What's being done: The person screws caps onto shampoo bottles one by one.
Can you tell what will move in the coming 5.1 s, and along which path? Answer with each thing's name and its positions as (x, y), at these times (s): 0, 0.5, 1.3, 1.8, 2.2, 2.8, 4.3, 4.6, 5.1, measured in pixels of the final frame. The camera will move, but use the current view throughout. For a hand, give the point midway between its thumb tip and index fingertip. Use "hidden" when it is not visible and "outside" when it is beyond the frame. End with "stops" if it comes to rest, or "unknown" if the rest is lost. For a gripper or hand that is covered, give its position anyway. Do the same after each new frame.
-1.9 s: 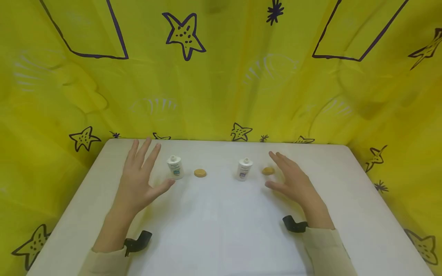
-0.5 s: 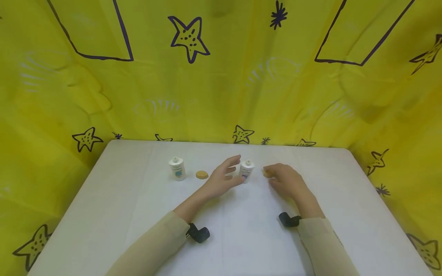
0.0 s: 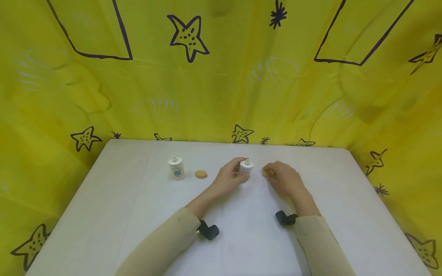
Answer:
white shampoo bottle with purple label: (245, 171) (244, 171) (223, 182) (228, 192) (226, 193) stops
yellow bottle cap: (267, 173) (264, 170) (247, 173) (243, 176) (239, 180) (234, 183) stops
left hand: (252, 167) (249, 169) (229, 180) (233, 191) stops
right hand: (270, 175) (266, 169) (250, 174) (246, 178) (242, 181) (240, 187) stops

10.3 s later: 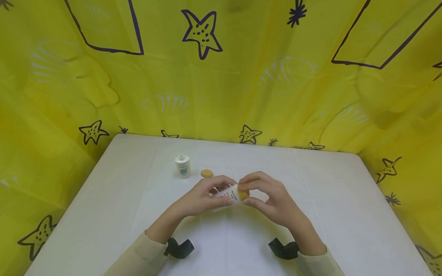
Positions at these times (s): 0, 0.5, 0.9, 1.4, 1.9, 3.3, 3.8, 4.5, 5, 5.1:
white shampoo bottle with purple label: (227, 196) (227, 192) (227, 193) (230, 192) (232, 192) (229, 191) (230, 191) (228, 186) (237, 181) (240, 180)
yellow bottle cap: (243, 192) (244, 189) (244, 191) (245, 189) (247, 188) (243, 185) (243, 185) (234, 175) (239, 169) (243, 169)
left hand: (239, 196) (241, 193) (240, 193) (243, 191) (244, 191) (241, 192) (241, 191) (235, 182) (242, 175) (244, 174)
right hand: (245, 197) (244, 195) (245, 194) (247, 192) (248, 190) (245, 188) (245, 186) (246, 181) stops

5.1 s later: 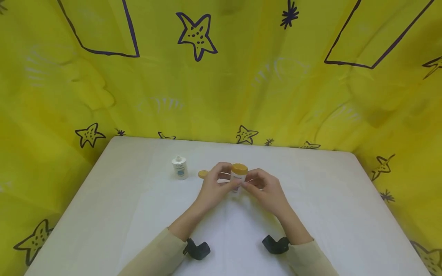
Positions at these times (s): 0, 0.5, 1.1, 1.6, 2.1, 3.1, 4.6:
white shampoo bottle with purple label: (237, 180) (246, 177) (254, 174) stops
yellow bottle cap: (240, 169) (251, 165) (259, 164) stops
left hand: (241, 174) (251, 170) (259, 168) (259, 167) (241, 169) (176, 163) (182, 169)
right hand: (246, 181) (257, 174) (265, 173) (265, 172) (271, 164) (215, 177) (202, 176)

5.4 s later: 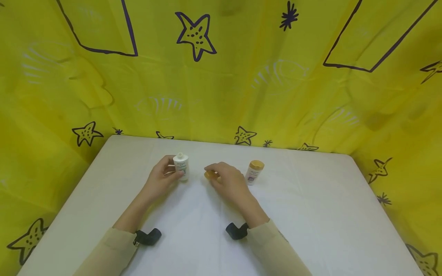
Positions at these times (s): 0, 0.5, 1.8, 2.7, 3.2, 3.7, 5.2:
white shampoo bottle with teal label: (182, 167) (192, 161) (208, 184) (208, 189) (208, 191) stops
yellow bottle cap: (209, 175) (215, 176) (226, 177) (224, 178) (222, 180) stops
left hand: (185, 167) (194, 163) (210, 186) (211, 190) stops
right hand: (210, 174) (217, 177) (229, 178) (227, 178) (227, 180) (228, 180) (225, 183)

